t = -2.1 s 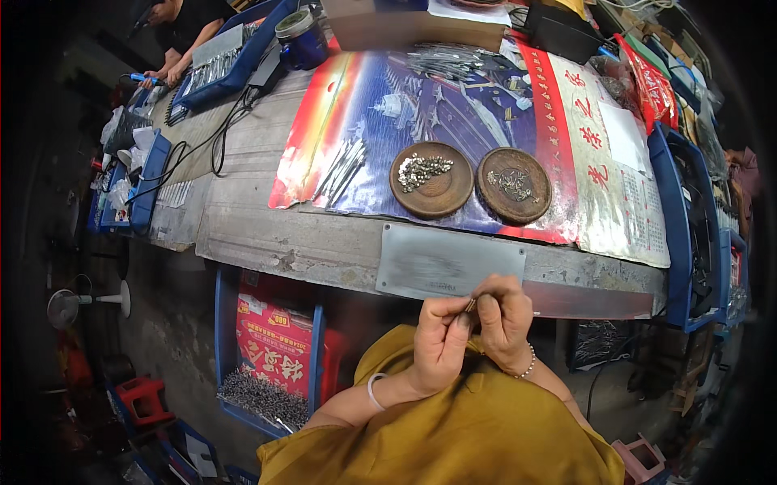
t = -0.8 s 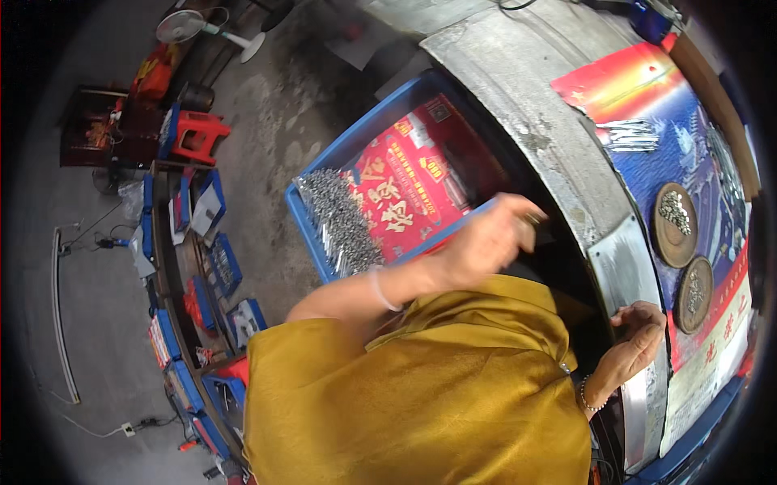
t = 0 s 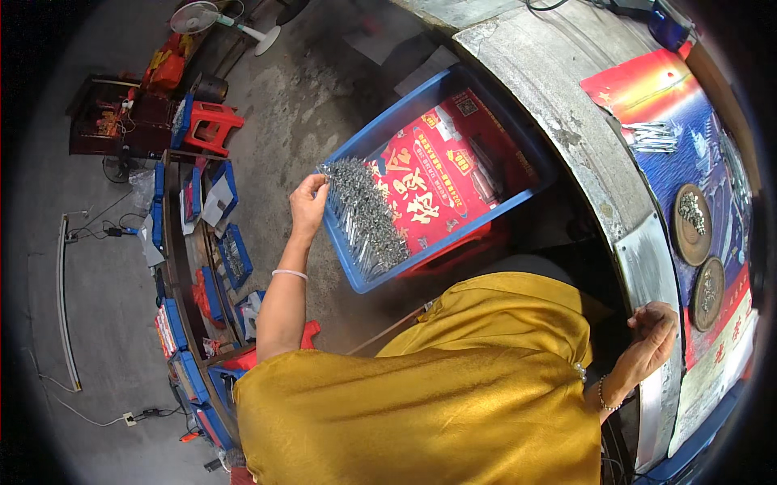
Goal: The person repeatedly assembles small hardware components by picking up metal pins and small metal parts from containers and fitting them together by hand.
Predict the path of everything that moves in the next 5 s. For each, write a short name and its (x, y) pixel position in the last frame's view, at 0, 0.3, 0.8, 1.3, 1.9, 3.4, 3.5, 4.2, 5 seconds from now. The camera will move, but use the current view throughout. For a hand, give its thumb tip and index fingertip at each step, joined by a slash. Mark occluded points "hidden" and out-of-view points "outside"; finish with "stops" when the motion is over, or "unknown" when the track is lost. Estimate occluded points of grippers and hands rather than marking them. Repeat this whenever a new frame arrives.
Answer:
slim silver metal pin piece: hidden hidden hidden hidden (636, 119) (636, 258) (637, 258) (638, 253) (655, 318)
left hand: (324, 186)/(325, 179) (322, 185)/(322, 175) (480, 161)/(492, 152) (641, 128)/(647, 121) (639, 110)/(637, 105) (627, 249)/(637, 257) (627, 250)/(637, 258) (626, 244)/(638, 252) (645, 320)/(659, 310)
right hand: (671, 319)/(650, 313) (669, 314)/(647, 310) (671, 327)/(655, 324) (654, 342)/(647, 345) (649, 337)/(648, 346) (638, 335)/(649, 344) (638, 335)/(648, 344) (642, 332)/(650, 342) (656, 321)/(661, 325)

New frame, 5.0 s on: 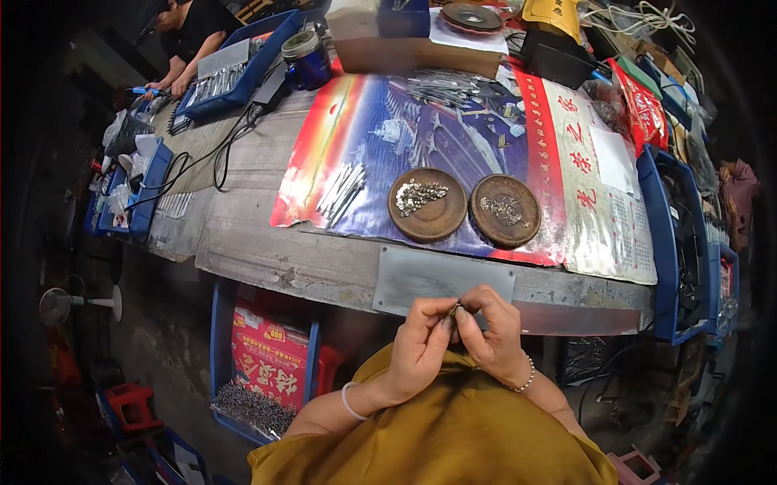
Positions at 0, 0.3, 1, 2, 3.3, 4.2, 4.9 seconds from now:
slim silver metal pin piece: (454, 310) (455, 313) (455, 316) (464, 319) (458, 326) (456, 329) (450, 332)
left hand: (449, 320)/(452, 301) (450, 327)/(454, 310) (450, 326)/(453, 315) (455, 331)/(458, 318) (455, 339)/(459, 326) (452, 341)/(454, 327) (446, 340)/(451, 328)

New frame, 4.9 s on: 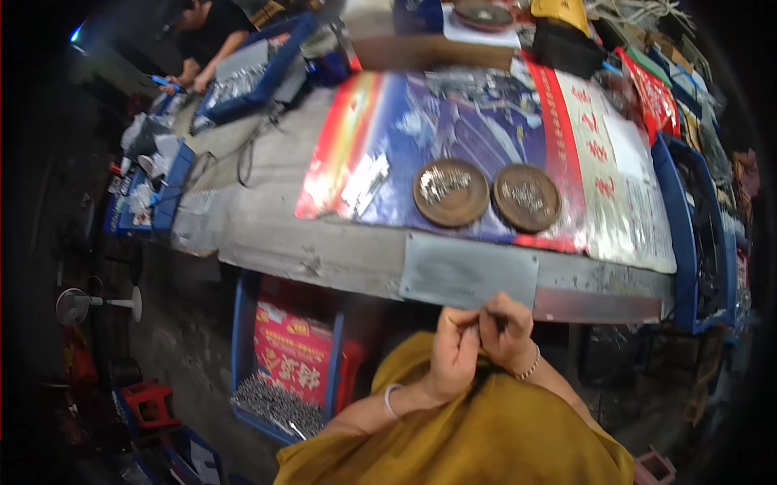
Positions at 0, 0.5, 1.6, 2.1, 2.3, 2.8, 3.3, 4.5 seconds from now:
slim silver metal pin piece: (477, 318) (480, 306) (231, 403) (238, 402) (240, 402) hidden hidden hidden
left hand: (472, 326)/(477, 314) (469, 315)/(481, 303) (231, 408)/(228, 404) (240, 408)/(236, 404) (241, 408)/(237, 404) (229, 398)/(227, 393) (322, 264)/(324, 253) (331, 243)/(325, 226)
right hand: (479, 310)/(493, 304) (518, 286)/(502, 278) (520, 270)/(504, 278) (518, 272)/(504, 280) (518, 275)/(504, 283) (516, 279)/(506, 284) (530, 291)/(529, 293) (540, 315)/(543, 317)

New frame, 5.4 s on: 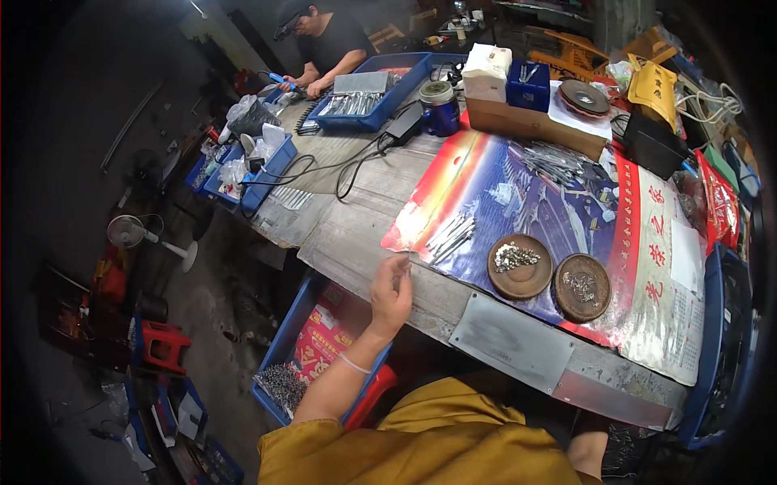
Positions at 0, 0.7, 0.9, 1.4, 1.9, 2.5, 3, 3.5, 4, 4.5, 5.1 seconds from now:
slim silver metal pin piece: hidden hidden hidden hidden (444, 222) (441, 250) (474, 320) (491, 328) (494, 326) (507, 353) (521, 367)
left hand: (405, 272)/(404, 258) (405, 267)/(404, 254) (409, 260)/(412, 251) (436, 228)/(442, 218) (438, 229)/(441, 218) (434, 256)/(440, 247) (460, 320)/(471, 316) (472, 330)/(489, 329) (478, 329)/(490, 327) (499, 364)/(509, 348) (512, 376)/(520, 361)
right hand: (574, 380)/(575, 382) (558, 421)/(563, 412) (531, 429)/(533, 416) (522, 380)/(523, 375) (518, 376)/(521, 371) stops

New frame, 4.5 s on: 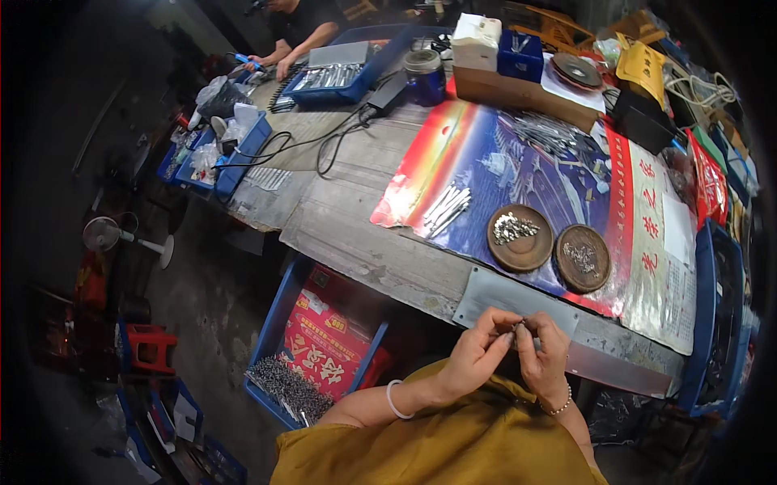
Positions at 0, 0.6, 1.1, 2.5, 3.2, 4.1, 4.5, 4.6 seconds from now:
slim silver metal pin piece: (516, 327) (531, 341) (531, 342) (515, 344) stops
left hand: (508, 339)/(517, 321) (522, 350)/(530, 335) (523, 353)/(530, 337) (512, 354)/(518, 337) (516, 351)/(522, 336) (509, 354)/(514, 342) stops
right hand: (520, 328)/(525, 327) (537, 329)/(539, 331) (538, 334)/(548, 328) (518, 336)/(523, 339) (522, 340)/(538, 339) (518, 342)/(530, 340) (511, 348)/(528, 347) (513, 346)/(528, 347)

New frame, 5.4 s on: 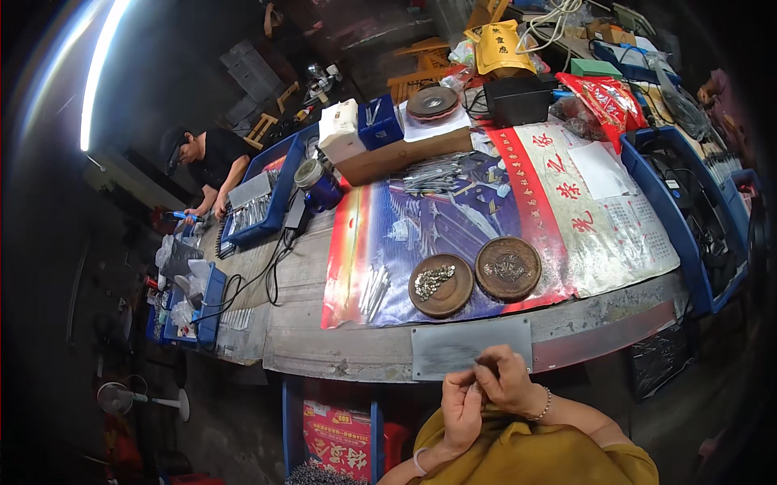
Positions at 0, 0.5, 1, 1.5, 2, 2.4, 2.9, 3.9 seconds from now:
slim silver metal pin piece: (474, 373) (479, 376) (477, 382) (481, 375) (479, 371) (478, 379) (481, 369) (464, 346)
left hand: (477, 385)/(473, 373) (479, 386)/(476, 376) (478, 389)/(475, 381) (477, 385)/(477, 375) (477, 387)/(477, 375) (478, 388)/(479, 379) (482, 379)/(481, 369) (459, 355)/(464, 339)
right hand: (474, 371)/(482, 360) (478, 369)/(487, 358) (475, 377)/(484, 360) (479, 371)/(482, 357) (483, 368)/(490, 354) (481, 374)/(484, 363) (480, 365)/(488, 352) (581, 390)/(585, 387)

